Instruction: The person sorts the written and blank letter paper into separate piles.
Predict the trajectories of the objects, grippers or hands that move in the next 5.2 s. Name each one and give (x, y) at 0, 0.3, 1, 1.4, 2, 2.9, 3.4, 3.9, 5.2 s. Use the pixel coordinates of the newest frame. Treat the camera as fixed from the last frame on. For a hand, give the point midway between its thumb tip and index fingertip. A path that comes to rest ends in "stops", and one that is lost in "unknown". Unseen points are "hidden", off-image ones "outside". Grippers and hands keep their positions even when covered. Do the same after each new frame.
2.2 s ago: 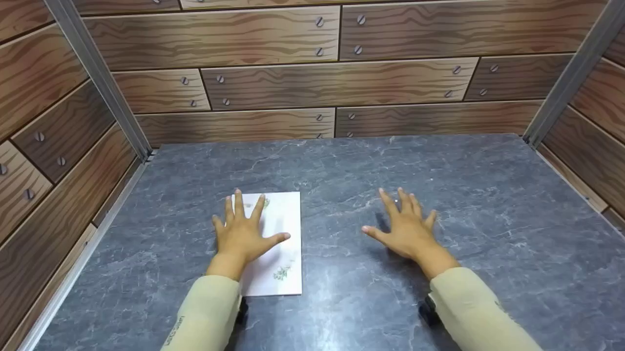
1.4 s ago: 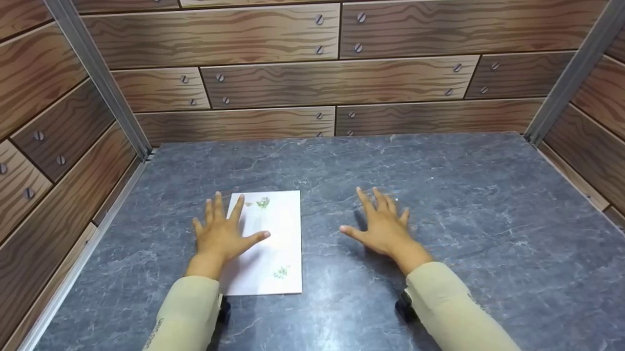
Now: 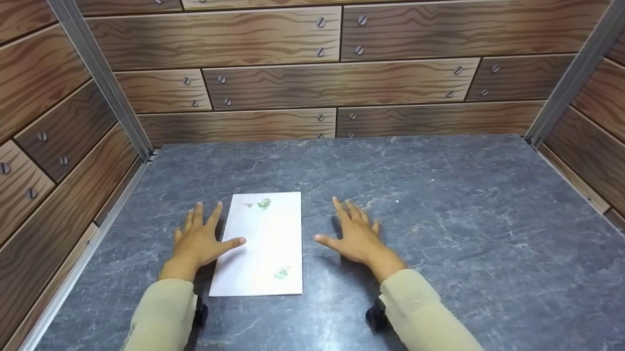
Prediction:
white letter paper with green floral print: (262, 242) (262, 242) (262, 242) (262, 242) (262, 242) (262, 243) (262, 243) (263, 242) (283, 230)
right hand: (333, 219) (329, 223) (319, 230) (312, 232) (307, 235) (306, 233) (307, 230) (313, 225) (330, 224)

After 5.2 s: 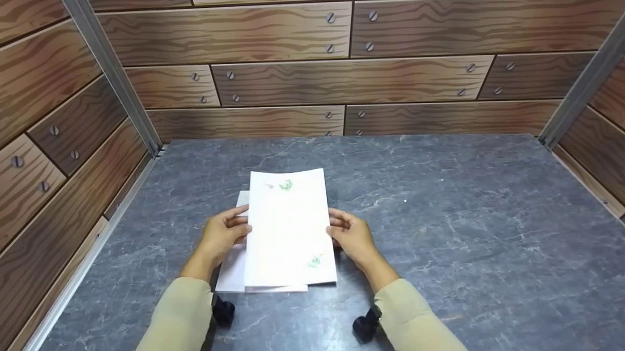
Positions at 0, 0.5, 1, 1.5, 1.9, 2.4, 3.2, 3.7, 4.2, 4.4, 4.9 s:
white letter paper with green floral print: (289, 227) (306, 226) (321, 227) (337, 229) (347, 232) (353, 233) (358, 238) stops
left hand: (261, 220) (277, 220) (292, 219) (307, 219) (317, 222) (324, 224) (327, 228) (327, 228) (328, 227) (328, 224) (322, 212)
right hand: (336, 223) (351, 222) (366, 222) (381, 225) (391, 226) (397, 228) (403, 231) (405, 231) (405, 228) (406, 223) (402, 211)

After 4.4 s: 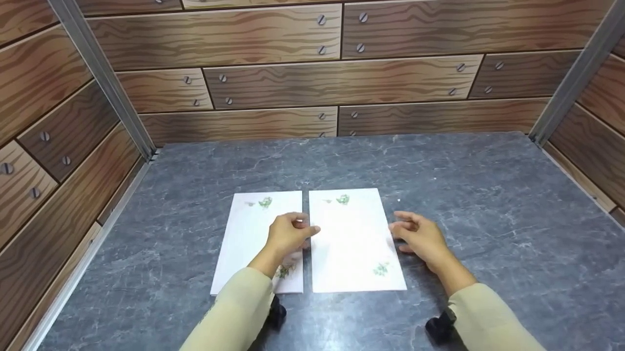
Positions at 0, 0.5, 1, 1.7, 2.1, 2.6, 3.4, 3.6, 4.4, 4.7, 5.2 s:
left hand: (322, 225) (316, 213) (298, 207) (273, 213) (258, 216) (245, 222) (237, 227) stops
right hand: (400, 223) (396, 210) (386, 201) (359, 208) (346, 209) (328, 213) (310, 225) stops

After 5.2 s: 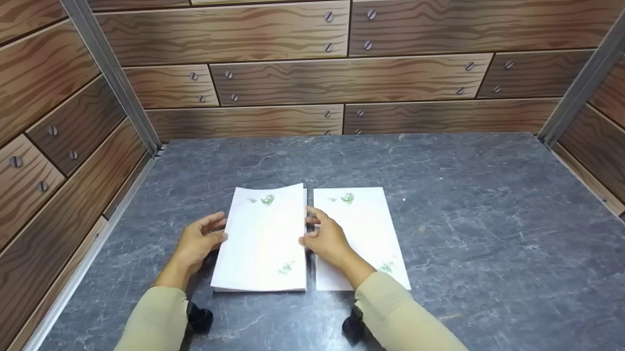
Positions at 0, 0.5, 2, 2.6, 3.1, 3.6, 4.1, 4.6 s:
white letter paper with green floral print: (264, 238) (266, 232) (306, 226) (328, 227) (341, 231) (350, 233) (355, 233) (357, 235)
left hand: (238, 227) (240, 226) (277, 220) (297, 221) (310, 223) (319, 227) (323, 228) (323, 231)
right hand: (314, 225) (316, 225) (355, 221) (375, 222) (387, 224) (396, 225) (399, 227) (401, 228)

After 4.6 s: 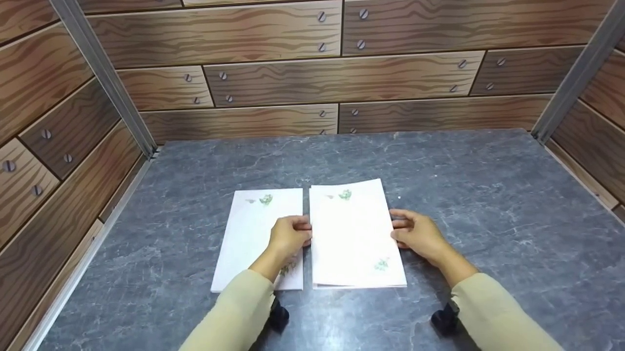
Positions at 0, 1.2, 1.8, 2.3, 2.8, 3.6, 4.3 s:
left hand: (319, 230) (319, 226) (317, 212) (299, 209) (276, 210) (247, 217) (239, 222)
right hand: (397, 225) (397, 217) (391, 205) (378, 205) (361, 206) (327, 214) (308, 225)

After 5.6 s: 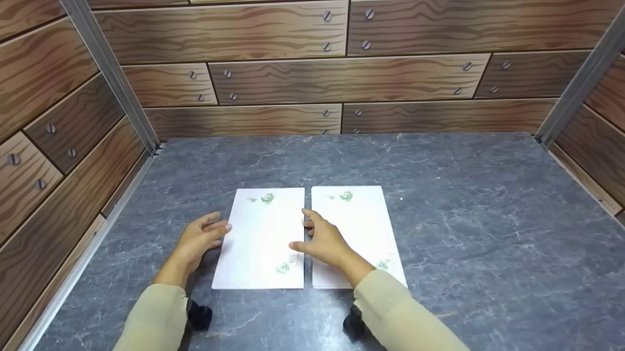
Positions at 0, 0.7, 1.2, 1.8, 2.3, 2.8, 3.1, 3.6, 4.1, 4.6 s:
white letter paper with green floral print: (265, 236) (260, 237) (261, 231) (273, 225) (290, 222) (312, 222) (323, 223) (338, 226) (348, 230) (352, 232)
left hand: (237, 222) (235, 225) (237, 224) (247, 219) (264, 217) (284, 216) (295, 217) (309, 220) (316, 225) (318, 225)
right hand: (306, 229) (307, 227) (311, 223) (323, 219) (339, 215) (359, 215) (369, 216) (384, 220) (393, 223) (396, 225)

